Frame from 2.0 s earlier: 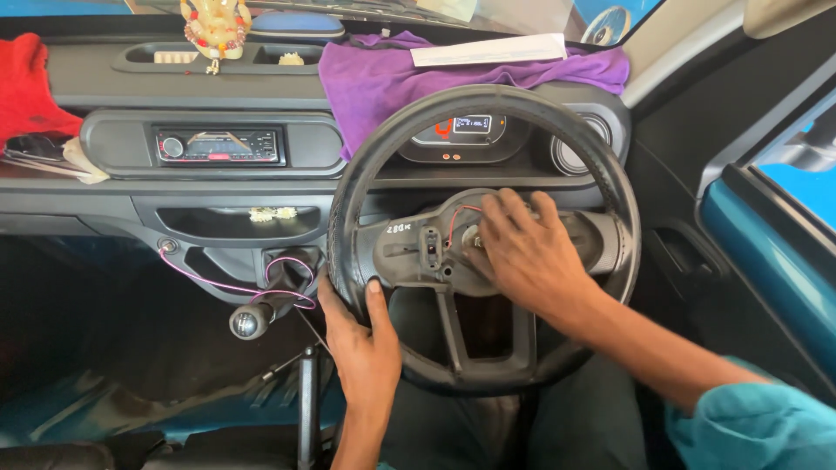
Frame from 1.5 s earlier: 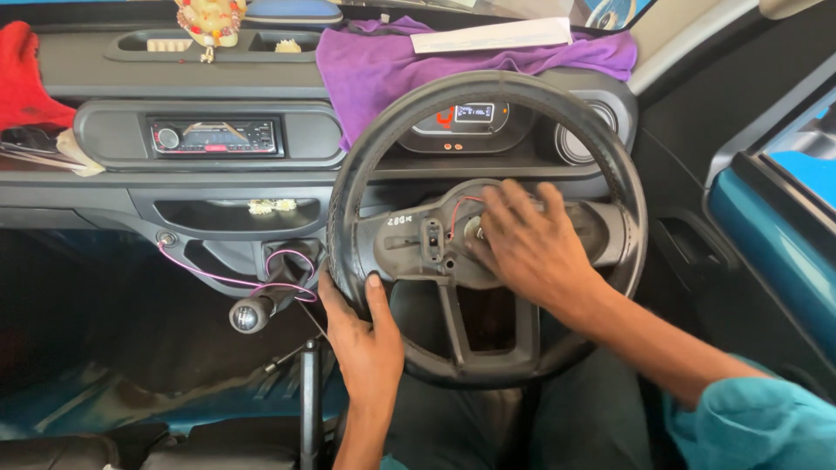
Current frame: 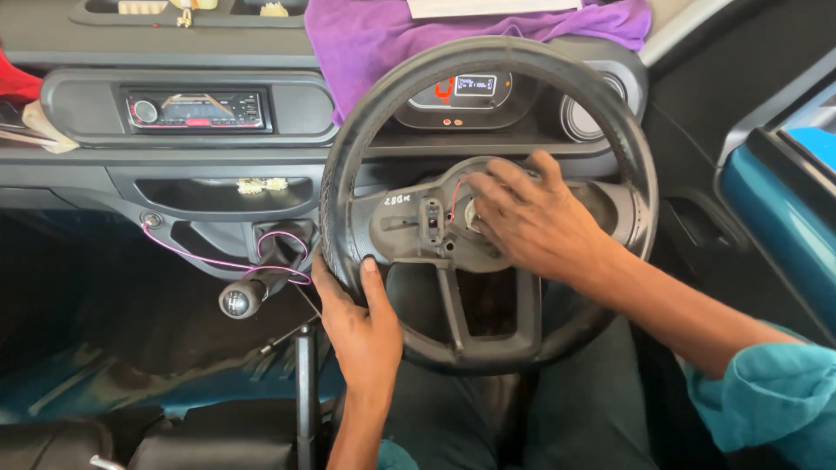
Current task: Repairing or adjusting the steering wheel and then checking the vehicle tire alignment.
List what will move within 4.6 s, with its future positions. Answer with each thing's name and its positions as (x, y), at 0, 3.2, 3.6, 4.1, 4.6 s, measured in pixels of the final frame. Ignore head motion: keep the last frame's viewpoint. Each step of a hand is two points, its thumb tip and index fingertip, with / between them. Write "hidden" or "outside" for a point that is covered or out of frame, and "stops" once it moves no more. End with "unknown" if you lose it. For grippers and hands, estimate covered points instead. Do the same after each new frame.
chrome four-way lug wrench: hidden outside (42, 230) (314, 263) (450, 274)
steering wheel centre nut: (479, 215) (444, 184) stops
left hand: (371, 262)/(319, 245) (57, 357)/(15, 366) (116, 394)/(185, 339) (341, 386)/(388, 408) (417, 369)/(477, 400)

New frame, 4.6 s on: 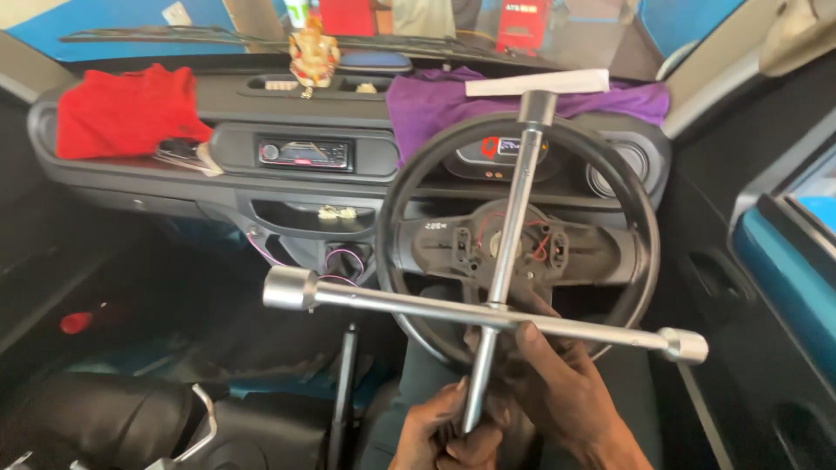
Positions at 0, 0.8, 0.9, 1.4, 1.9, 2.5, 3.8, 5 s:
chrome four-way lug wrench: (495, 317) (537, 305) (539, 304) (492, 276) (514, 225) (596, 259) (571, 254) (582, 263)
left hand: (457, 384)/(499, 419) (468, 376)/(533, 388) (470, 380)/(535, 387) (459, 357)/(483, 376) (453, 313)/(459, 301) (391, 224)/(403, 222) (423, 244)/(430, 248) (432, 248)/(437, 253)
right hand: (528, 327)/(495, 301) (566, 313)/(534, 308) (569, 312)/(538, 304) (543, 321)/(534, 300) (507, 282)/(502, 195) (566, 280)/(592, 251) (530, 262)/(576, 253) (549, 290)/(588, 262)

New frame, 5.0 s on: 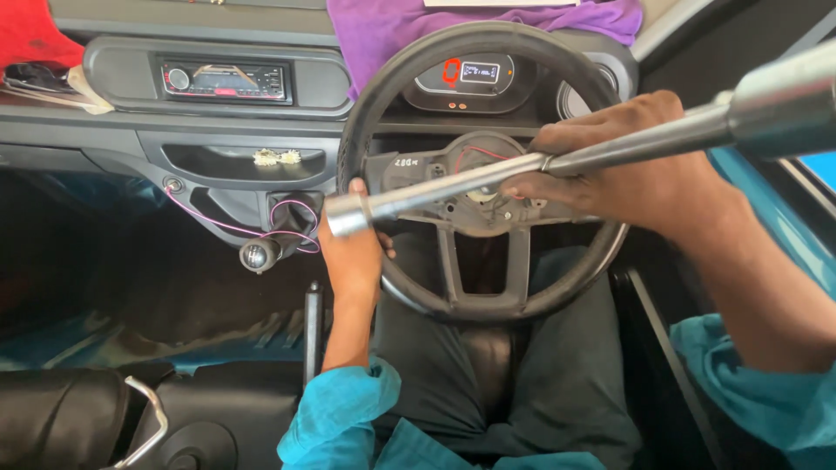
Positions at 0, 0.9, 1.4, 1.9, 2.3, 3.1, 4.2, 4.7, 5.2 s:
chrome four-way lug wrench: (543, 163) (542, 174) (551, 172) (583, 195) (567, 198) (558, 198) (598, 243) hidden hidden
left hand: (358, 185)/(363, 193) (352, 193)/(367, 214) (355, 191)/(375, 216) (354, 191)/(375, 213) (360, 193)/(380, 217) (338, 188)/(353, 216) (354, 228)/(370, 245) (287, 216)/(310, 221) (291, 251)/(304, 243)
right hand: (514, 200)/(547, 161) (491, 196)/(579, 170) (507, 206)/(592, 177) (566, 211)/(594, 159) (565, 223)/(559, 147) (622, 146)/(636, 65) (648, 196)/(642, 86) unknown

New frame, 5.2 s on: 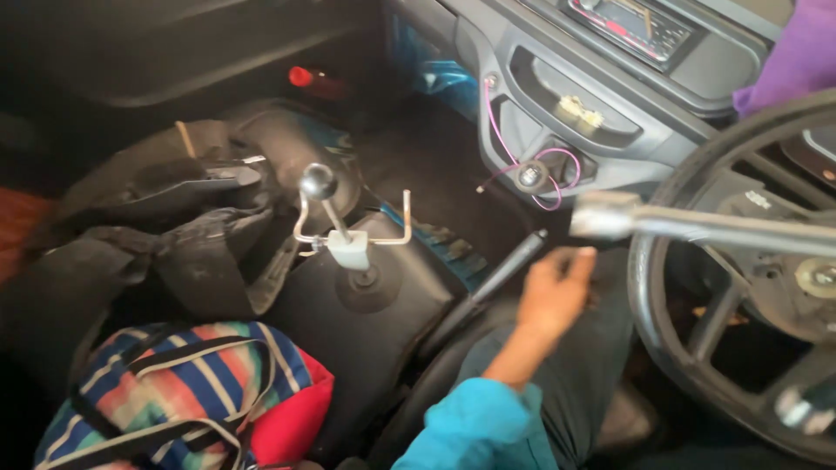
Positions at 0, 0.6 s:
left hand: (590, 252)/(595, 255) (541, 211)/(517, 193)

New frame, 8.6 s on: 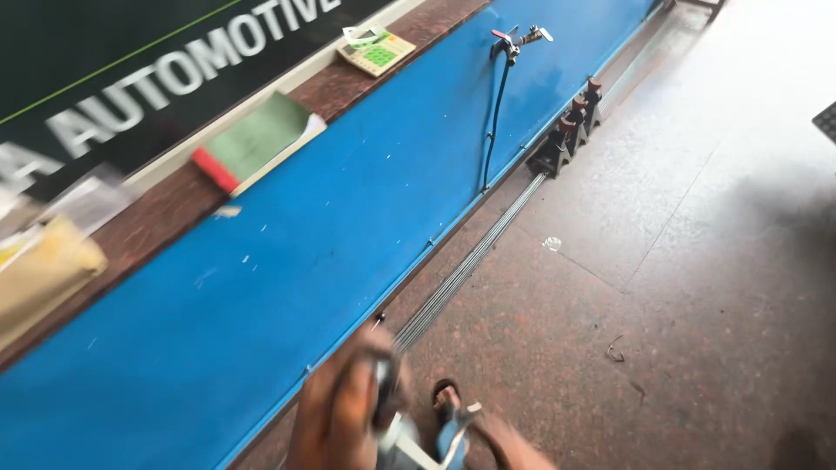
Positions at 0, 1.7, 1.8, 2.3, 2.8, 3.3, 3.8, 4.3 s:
right hand: (478, 453)/(469, 422) (289, 258)/(267, 245) (328, 316)/(300, 314) outside outside outside outside outside

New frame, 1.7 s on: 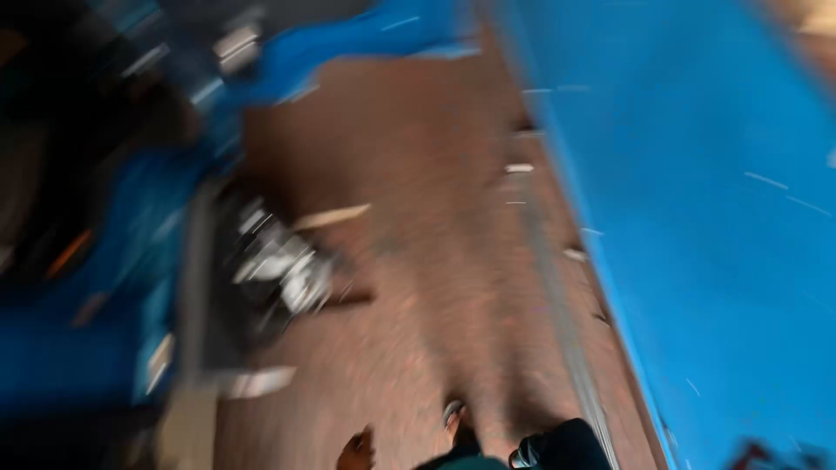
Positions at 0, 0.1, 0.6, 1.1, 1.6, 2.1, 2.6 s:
right hand: (698, 386)/(733, 375) (596, 382)/(616, 357) (381, 365)/(375, 341) (190, 437)/(160, 435) outside outside outside

